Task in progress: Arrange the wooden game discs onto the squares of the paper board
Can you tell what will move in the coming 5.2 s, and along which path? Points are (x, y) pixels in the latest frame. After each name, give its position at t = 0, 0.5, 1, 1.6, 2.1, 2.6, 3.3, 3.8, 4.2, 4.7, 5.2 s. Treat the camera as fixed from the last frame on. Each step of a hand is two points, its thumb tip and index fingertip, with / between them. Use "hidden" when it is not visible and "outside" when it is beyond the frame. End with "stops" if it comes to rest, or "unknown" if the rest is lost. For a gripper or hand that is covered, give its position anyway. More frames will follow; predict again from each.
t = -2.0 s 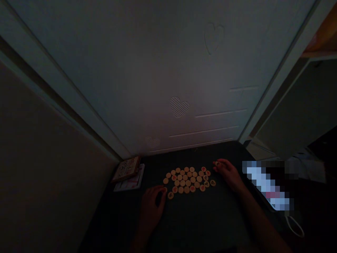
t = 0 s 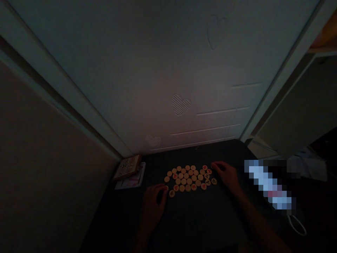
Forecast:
round wooden disc with dark character: (182, 188) (182, 188) (182, 188) (182, 188) (182, 188) (182, 188) (182, 188) (183, 189) (183, 191) (181, 191) (187, 196)
left hand: (166, 191)/(167, 188) (166, 192)/(167, 188) (166, 191)/(167, 188) (169, 198)/(168, 192) (171, 197)/(171, 191) (170, 195)/(169, 189) (172, 194)/(171, 185) (184, 199)/(187, 193) (183, 200)/(187, 197) (181, 195)/(183, 190) (189, 199)/(190, 194)

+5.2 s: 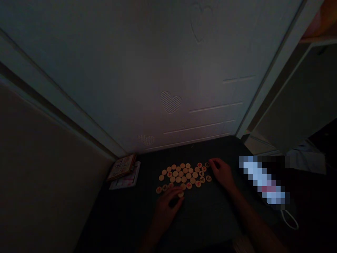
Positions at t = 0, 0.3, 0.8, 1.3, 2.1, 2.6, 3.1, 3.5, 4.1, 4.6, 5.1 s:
round wooden disc with dark character: (181, 195) (179, 193) (177, 193) (175, 192) (177, 195) (176, 193) (174, 192) (169, 192) (171, 191) (172, 190) (177, 191)
round wooden disc with red character: (183, 186) (183, 186) (183, 186) (183, 186) (183, 186) (183, 186) (183, 186) (182, 188) (184, 196) (186, 202) (189, 196)
left hand: (182, 198)/(183, 193) (180, 196)/(180, 192) (177, 193)/(179, 190) (176, 194)/(177, 189) (180, 196)/(175, 193) (180, 196)/(178, 196) (173, 191)/(173, 188) (166, 189)/(168, 188) (164, 189)/(166, 187) (174, 192)/(174, 187) (175, 194)/(179, 189)
right hand: (211, 161)/(209, 162) (211, 161)/(209, 162) (211, 161)/(209, 162) (210, 161)/(209, 162) (211, 161)/(209, 162) (211, 161)/(209, 162) (211, 162)/(209, 162) (186, 196)/(179, 189) (188, 209)/(180, 202) (188, 206)/(182, 202) (194, 202)/(185, 198)

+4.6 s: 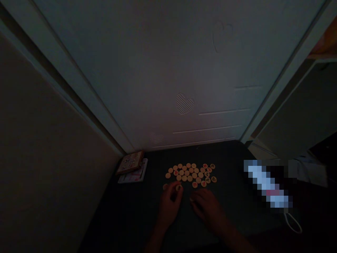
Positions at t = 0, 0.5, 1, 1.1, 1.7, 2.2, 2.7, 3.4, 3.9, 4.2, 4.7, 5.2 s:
round wooden disc with dark character: (179, 188) (183, 188) (184, 188) (184, 188) (183, 188) (185, 188) (187, 190) (185, 188) (183, 185) stops
round wooden disc with red character: (192, 200) (195, 194) (201, 192) (201, 192) (202, 193) (202, 189) (203, 189) (203, 189) (203, 188) (204, 186) stops
left hand: (182, 188)/(181, 184) (183, 190)/(186, 186) (182, 190)/(185, 185) (183, 190)/(186, 184) (183, 190)/(186, 183) (185, 190)/(186, 189) (187, 193)/(189, 192) (186, 193)/(186, 186) (184, 190)/(185, 186) (183, 189)/(185, 185) (173, 193)/(174, 191) (153, 193)/(153, 191)
right hand: (194, 203)/(189, 199) (200, 200)/(193, 195) (203, 190)/(200, 186) (204, 188)/(201, 185) (204, 188)/(202, 186) (205, 186)/(201, 186) (205, 187)/(201, 186) (205, 187)/(201, 185) (204, 187)/(201, 185) (205, 186)/(204, 184) (205, 187)/(202, 183) (204, 188)/(204, 184)

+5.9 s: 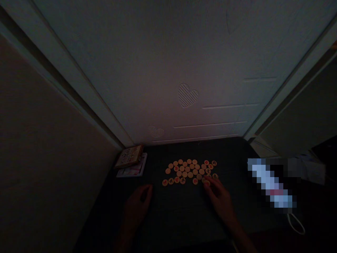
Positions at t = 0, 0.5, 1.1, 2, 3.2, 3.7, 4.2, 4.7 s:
round wooden disc with red character: (206, 182) (221, 173) stops
round wooden disc with dark character: (168, 171) (168, 171) (168, 171) (168, 171) (167, 170) (176, 179) (190, 188) (192, 191)
left hand: (151, 189)/(151, 187) (151, 188)/(151, 186) (151, 188)/(151, 187) (151, 188)/(151, 186) (170, 170)/(168, 166) (174, 179)/(175, 175) (191, 189)/(189, 184) (193, 192)/(191, 187)
right hand: (206, 185)/(204, 178) (221, 175)/(220, 169) (222, 174)/(222, 172) (221, 174)/(221, 173) (226, 173)/(224, 171) (224, 177)/(221, 175) (203, 190)/(199, 190) (201, 193)/(198, 190)

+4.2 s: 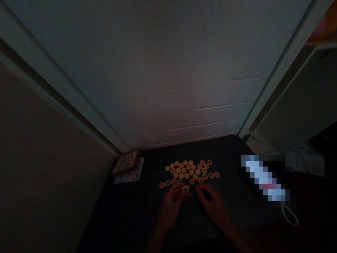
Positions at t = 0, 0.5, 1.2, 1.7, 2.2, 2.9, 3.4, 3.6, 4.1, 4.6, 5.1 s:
round wooden disc with dark character: (186, 189) (188, 191) (190, 192) (191, 192) (190, 193) (190, 193) (190, 193) (189, 194) (155, 189) stops
left hand: (186, 189)/(185, 185) (189, 193)/(187, 188) (191, 194)/(191, 191) (190, 194)/(192, 191) (191, 196)/(192, 191) (191, 195)/(193, 192) (191, 199)/(193, 189) (190, 199)/(191, 188) (155, 191)/(156, 184) stops
right hand: (198, 190)/(195, 190) (197, 193)/(194, 191) (195, 195)/(193, 193) (194, 196)/(194, 196) (194, 196)/(194, 197) (194, 197)/(194, 198) (194, 196)/(193, 197) (194, 197)/(194, 197) (195, 196)/(194, 197) (194, 196)/(194, 197) (196, 192)/(195, 191)

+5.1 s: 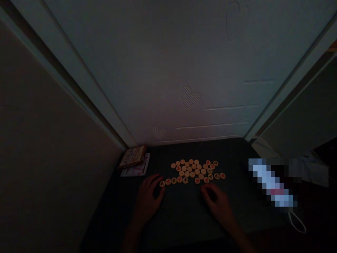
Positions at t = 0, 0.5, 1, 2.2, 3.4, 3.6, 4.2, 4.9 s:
round wooden disc with dark character: (173, 166) (173, 166) (174, 165) (196, 190) (198, 192) stops
left hand: (162, 188)/(163, 179) (172, 169)/(173, 164) (175, 168)/(175, 164) (197, 191)/(197, 189) (200, 196)/(200, 190) (201, 197)/(201, 192) (199, 195)/(201, 192) (202, 198)/(201, 191)

